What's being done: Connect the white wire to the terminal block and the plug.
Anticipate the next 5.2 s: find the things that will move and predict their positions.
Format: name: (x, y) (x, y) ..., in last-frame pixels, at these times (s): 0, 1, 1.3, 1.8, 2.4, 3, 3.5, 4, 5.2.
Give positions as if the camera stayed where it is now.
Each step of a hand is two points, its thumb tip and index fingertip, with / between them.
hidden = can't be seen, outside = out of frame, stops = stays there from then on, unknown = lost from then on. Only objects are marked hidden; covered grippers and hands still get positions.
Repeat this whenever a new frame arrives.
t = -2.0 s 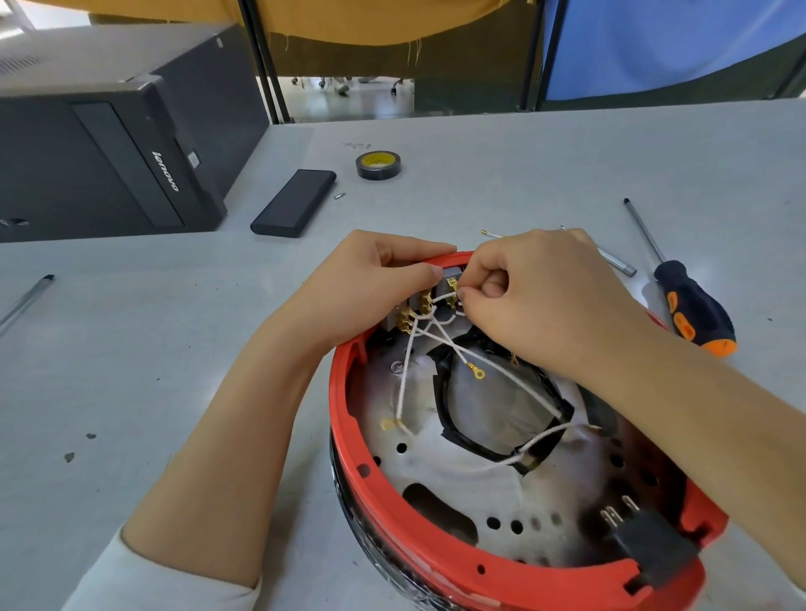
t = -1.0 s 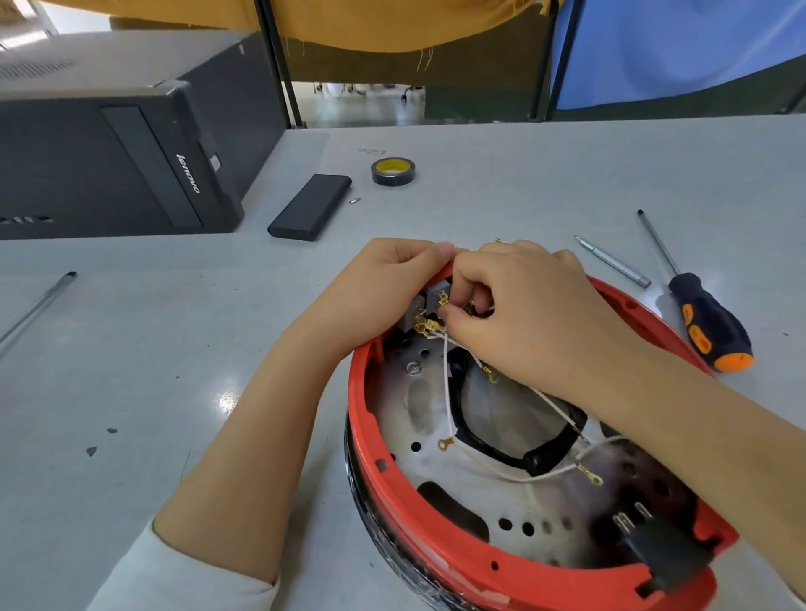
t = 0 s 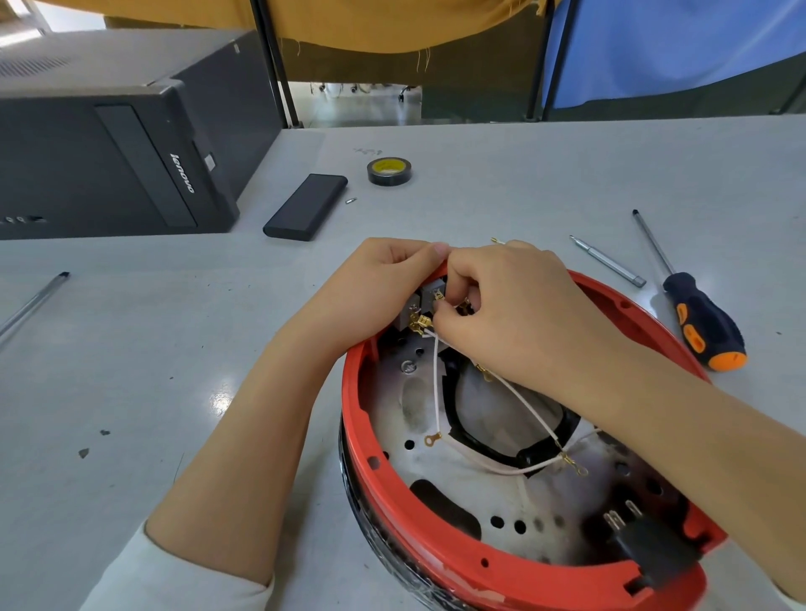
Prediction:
white wire harness with brass terminals: (440, 343) (450, 342) (449, 342) (448, 342) (421, 345) (432, 357) (429, 355) (421, 349) (432, 347)
left hand: (443, 244)/(441, 295) (442, 249)/(465, 263) (443, 245)/(470, 260) (444, 248)/(473, 267) (438, 242)/(470, 264) (436, 245)/(461, 262) (440, 243)/(466, 262) (431, 243)/(458, 257) (431, 239)/(457, 253)
right hand: (437, 298)/(452, 310) (455, 302)/(452, 314) (452, 301)/(452, 314) (453, 297)/(446, 312) (400, 304)/(421, 311) (424, 308)/(429, 325) (417, 312)/(439, 332) (417, 306)/(436, 328) (424, 307)/(443, 332)

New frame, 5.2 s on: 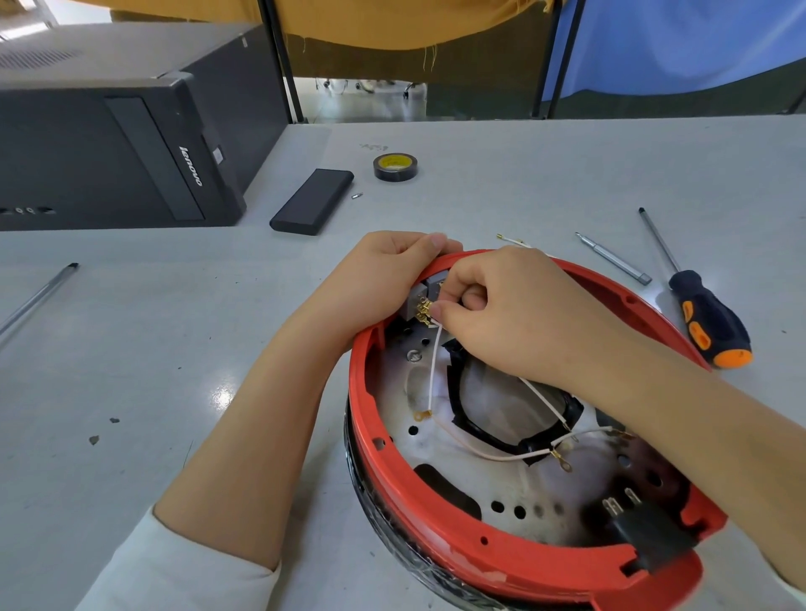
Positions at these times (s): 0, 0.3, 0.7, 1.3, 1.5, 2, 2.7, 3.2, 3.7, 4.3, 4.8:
round red cooker base: (534, 426) (532, 426) (532, 426) (531, 425) (531, 425) (531, 425) (531, 425) (531, 425) (530, 427) (533, 438) (505, 406)
white wire harness with brass terminals: (438, 340) (438, 339) (430, 337) (441, 329) (441, 328) (448, 331) (453, 333) (454, 332) (455, 335) (462, 350) (423, 351)
left hand: (438, 233)/(464, 247) (438, 232)/(463, 247) (437, 232)/(462, 245) (411, 229)/(415, 247) (413, 238)/(422, 246) (411, 235)/(423, 243) (407, 234)/(422, 245) (425, 222)/(433, 256) (423, 231)/(389, 286) (434, 267)/(444, 229) (331, 319)/(347, 241)
right hand: (431, 301)/(450, 325) (428, 300)/(445, 325) (426, 296)/(446, 326) (435, 302)/(428, 316) (433, 299)/(432, 315) (431, 297)/(422, 292) (449, 281)/(438, 293) (446, 290)/(439, 291) (443, 292)/(460, 302) (489, 290)/(471, 285) (602, 300)/(585, 271)

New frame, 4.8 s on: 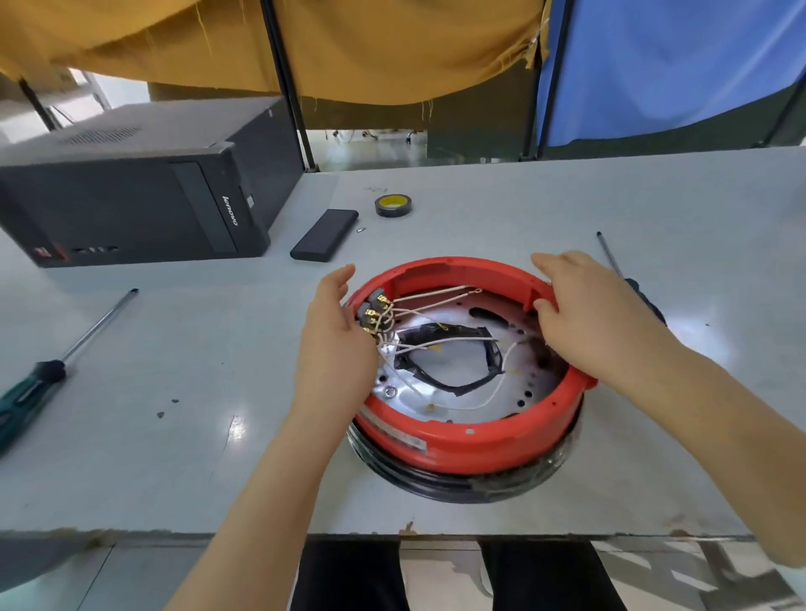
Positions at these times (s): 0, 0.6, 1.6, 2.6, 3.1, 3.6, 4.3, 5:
round red cooker base: (466, 372) (481, 422) (492, 408) (496, 401) (496, 401) (496, 401) (496, 400) (497, 395)
white wire harness with brass terminals: (409, 340) (409, 340) (525, 426) (533, 435) stops
short white wire: (482, 257) (482, 257) (482, 257) (482, 257) (482, 257) (482, 257) (482, 257) (497, 267)
left hand: (339, 317)/(351, 260) (427, 290)/(446, 279) (441, 264)/(460, 282) stops
right hand: (543, 298)/(532, 277) (485, 289)/(455, 263) (437, 327)/(444, 328) (461, 304)/(457, 308) (456, 299)/(464, 315) (454, 296)/(464, 310) (450, 288)/(462, 296) (513, 274)/(503, 270)

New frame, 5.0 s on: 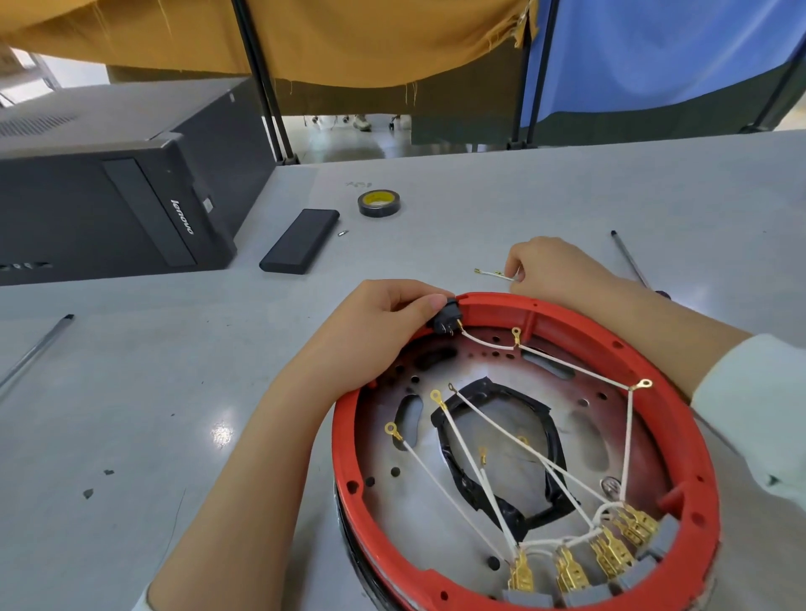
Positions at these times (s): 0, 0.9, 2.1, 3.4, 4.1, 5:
short white wire: (502, 276) (502, 259) (454, 239) (532, 401) (502, 409) (485, 411)
left hand: (441, 289)/(465, 302) (440, 290)/(458, 282) (412, 261)/(420, 265) (431, 294)/(454, 280) (434, 305)/(454, 293) (431, 307)/(451, 303)
right hand: (523, 285)/(510, 280) (517, 262)/(515, 266) (496, 210)/(489, 204) (462, 346)/(474, 351) (451, 334)/(469, 347) (447, 326)/(455, 337)

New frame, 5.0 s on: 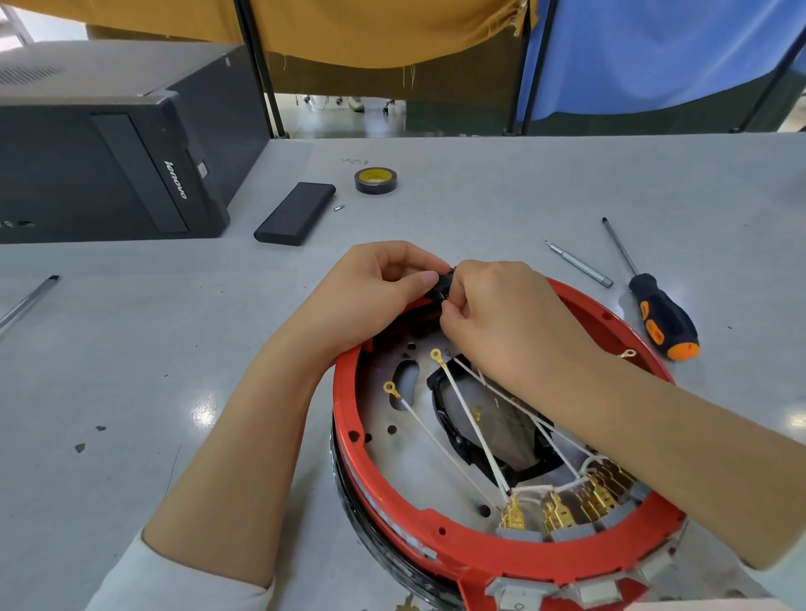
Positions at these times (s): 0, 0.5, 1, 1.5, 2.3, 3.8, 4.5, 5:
short white wire: hidden hidden (495, 268) (511, 212) (482, 336) (475, 333) (468, 333) (463, 342)
right hand: (445, 294)/(453, 306) (475, 247)/(488, 268) (501, 271)/(504, 270) (491, 189)/(488, 206) (453, 307)/(458, 320) (450, 302)/(457, 316) stops

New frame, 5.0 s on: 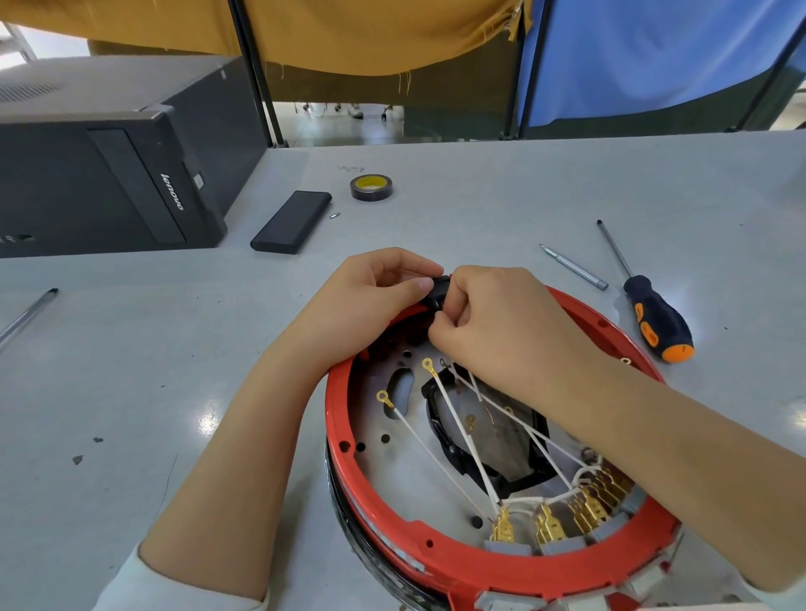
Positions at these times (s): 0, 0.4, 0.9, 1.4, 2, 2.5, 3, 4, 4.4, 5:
round red cooker base: (505, 441) (510, 441) (510, 443) (511, 441) (511, 442) (508, 445) (509, 446) (507, 447) (495, 441) (463, 400)
short white wire: (456, 348) (435, 361) (423, 359) (459, 326) (428, 335) (468, 347) (467, 340) (454, 354) (452, 351) (399, 331)
left hand: (423, 283)/(440, 277) (426, 282)/(444, 277) (428, 284)/(444, 281) (424, 276)/(445, 276) (421, 279)/(444, 280) (424, 274)/(447, 275) (422, 276)/(445, 275) (424, 277)/(444, 278) (421, 275)/(440, 274) (354, 298)/(365, 258)
right hand: (436, 309)/(446, 317) (441, 319)/(450, 333) (424, 335)/(430, 337) (456, 300)/(459, 316) (409, 310)/(404, 316) (443, 320)/(444, 330) (446, 317)/(449, 326) (438, 307)/(444, 317) (436, 305)/(445, 312) (550, 292)/(545, 260)

